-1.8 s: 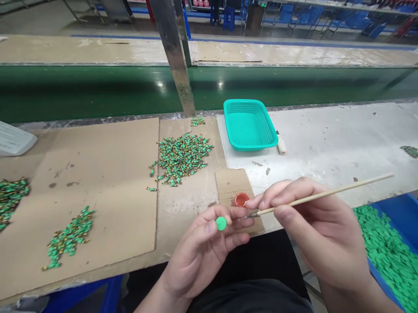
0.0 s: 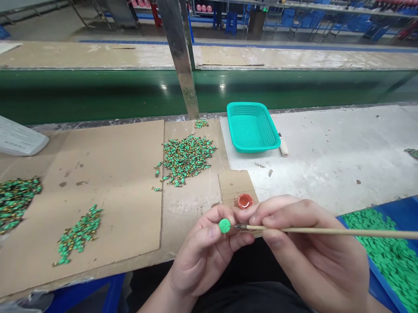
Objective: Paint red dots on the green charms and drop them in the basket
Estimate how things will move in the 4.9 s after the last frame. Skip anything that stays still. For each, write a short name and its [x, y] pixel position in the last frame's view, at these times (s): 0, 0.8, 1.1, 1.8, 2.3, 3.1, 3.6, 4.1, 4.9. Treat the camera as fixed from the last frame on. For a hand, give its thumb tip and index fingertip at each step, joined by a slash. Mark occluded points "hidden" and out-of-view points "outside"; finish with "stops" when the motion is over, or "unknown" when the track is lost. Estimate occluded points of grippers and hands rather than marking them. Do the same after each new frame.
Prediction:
round green plastic disc: [225, 226] [225, 229] [225, 230] [222, 228] [230, 235] [236, 240] [230, 237] [217, 239] [197, 247]
thin wooden paintbrush: [330, 231] [328, 255] [329, 252] [336, 235] [298, 236] [282, 240] [316, 207] [319, 226] [271, 187]
left hand: [225, 225]/[235, 224] [224, 231]/[235, 225] [224, 231]/[235, 226] [223, 227]/[234, 226] [230, 235]/[240, 240] [231, 243]/[242, 236] [231, 235]/[240, 241] [217, 236]/[225, 242] [198, 242]/[203, 250]
right hand: [260, 236]/[263, 236] [253, 245]/[254, 250] [253, 244]/[256, 248] [271, 232]/[275, 233] [252, 227]/[254, 226] [244, 241]/[244, 237] [289, 186]/[287, 191] [278, 204]/[275, 209] [276, 181]/[259, 180]

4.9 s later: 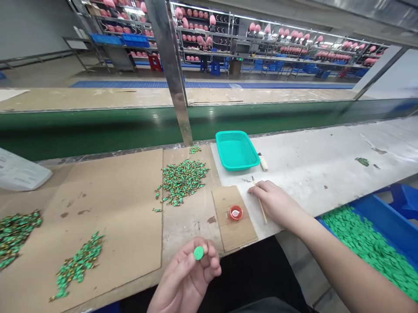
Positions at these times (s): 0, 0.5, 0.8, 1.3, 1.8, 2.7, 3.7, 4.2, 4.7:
round green plastic disc: [199, 253] outside outside outside outside outside outside outside outside
thin wooden paintbrush: [259, 200] hidden hidden hidden [243, 218] stops
small green and gold figurine charm: hidden hidden hidden [5, 278] outside outside outside outside outside
left hand: [199, 249]/[204, 256] outside/[171, 309] outside outside outside outside outside outside outside
right hand: [261, 193]/[248, 194] [185, 217]/[190, 222] [36, 264]/[30, 268] [35, 264]/[11, 281] outside outside outside outside outside

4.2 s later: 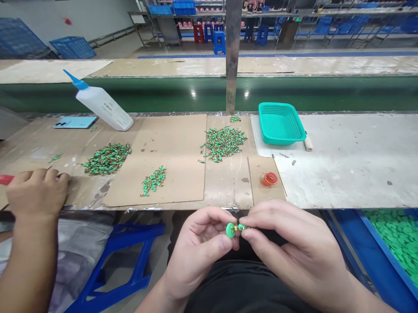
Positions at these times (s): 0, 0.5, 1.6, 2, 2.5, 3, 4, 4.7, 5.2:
round green plastic disc: [231, 230] [232, 229] [232, 232] [232, 229] [226, 227] [229, 230] [234, 215] [234, 219] [232, 222]
left hand: [235, 239]/[235, 223] [236, 237]/[235, 222] [238, 238]/[234, 228] [237, 233]/[234, 225] [227, 230]/[231, 225] [231, 235]/[235, 227] [235, 220]/[239, 219] [230, 222]/[236, 224] [226, 224]/[233, 228]
right hand: [245, 229]/[241, 236] [247, 227]/[241, 231] [250, 231]/[241, 234] [248, 229]/[242, 231] [251, 228]/[243, 233] [250, 229]/[237, 239] [251, 227]/[236, 228] [249, 233]/[239, 237] [247, 237]/[230, 239]

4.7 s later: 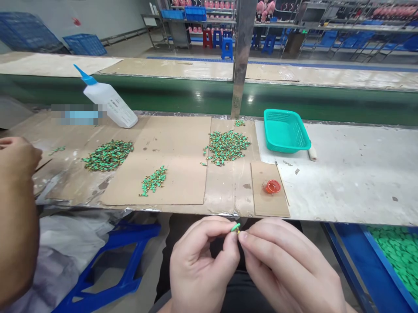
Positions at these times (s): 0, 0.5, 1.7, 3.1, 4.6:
small green and gold figurine charm: [238, 233] [236, 236] [246, 240] [247, 232] [259, 228]
left hand: [232, 231]/[239, 234] [227, 233]/[235, 238] [243, 235]/[252, 235] [248, 231]/[243, 233] [250, 221]/[241, 231]
right hand: [252, 244]/[242, 249] [249, 248]/[232, 250] [258, 254]/[245, 256] [261, 243]/[246, 248] [263, 227]/[261, 228]

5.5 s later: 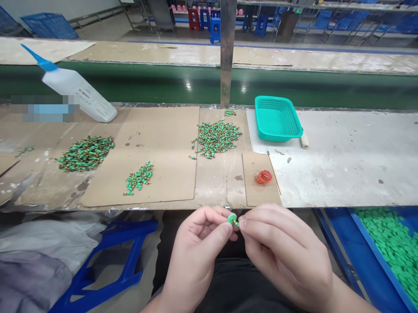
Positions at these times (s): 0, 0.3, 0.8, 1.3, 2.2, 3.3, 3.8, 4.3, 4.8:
round green plastic disc: [232, 219] [230, 219] [231, 219] [232, 222] [231, 227] [230, 228] [230, 227] [233, 230] [234, 234]
small green and gold figurine charm: [238, 224] [236, 224] [234, 227] [234, 231] [233, 236] [227, 241] [225, 240] [234, 244] [240, 248]
left hand: [237, 222]/[230, 232] [236, 222]/[228, 230] [236, 222]/[224, 220] [232, 225]/[227, 228] [227, 230]/[220, 244] [233, 229]/[207, 248] [235, 227]/[209, 242] [238, 228]/[209, 243] [227, 234]/[206, 269]
right hand: [250, 230]/[239, 237] [247, 235]/[234, 239] [244, 242]/[233, 241] [248, 246]/[233, 244] [243, 244]/[232, 251] [246, 230]/[246, 237] [240, 233]/[235, 233] [252, 243]/[241, 244] [250, 261]/[247, 267]

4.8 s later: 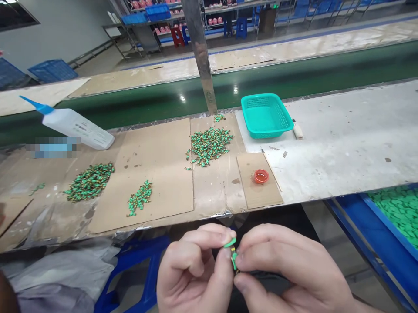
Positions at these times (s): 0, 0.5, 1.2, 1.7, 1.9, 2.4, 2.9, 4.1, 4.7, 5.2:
round green plastic disc: [230, 243] [228, 237] [235, 226] [236, 236] [234, 243] [234, 256] [235, 253] [236, 247] stops
small green and gold figurine charm: [234, 258] [235, 251] [250, 230] [245, 232] [247, 232] [243, 250] stops
left hand: [224, 244]/[204, 285] [224, 240]/[203, 269] [233, 227]/[226, 212] [240, 238]/[238, 227] [239, 250]/[237, 239] [236, 265]/[237, 249] [237, 256]/[238, 244] [236, 249]/[241, 241] [235, 249]/[238, 240] [233, 251]/[238, 242]
right hand: [247, 271]/[240, 279] [251, 261]/[240, 269] [258, 226]/[254, 232] [251, 227]/[242, 231] [252, 225]/[248, 231] [250, 245]/[246, 258] [251, 245]/[247, 258] [248, 252]/[241, 260] [247, 255]/[241, 264] [246, 250]/[244, 266]

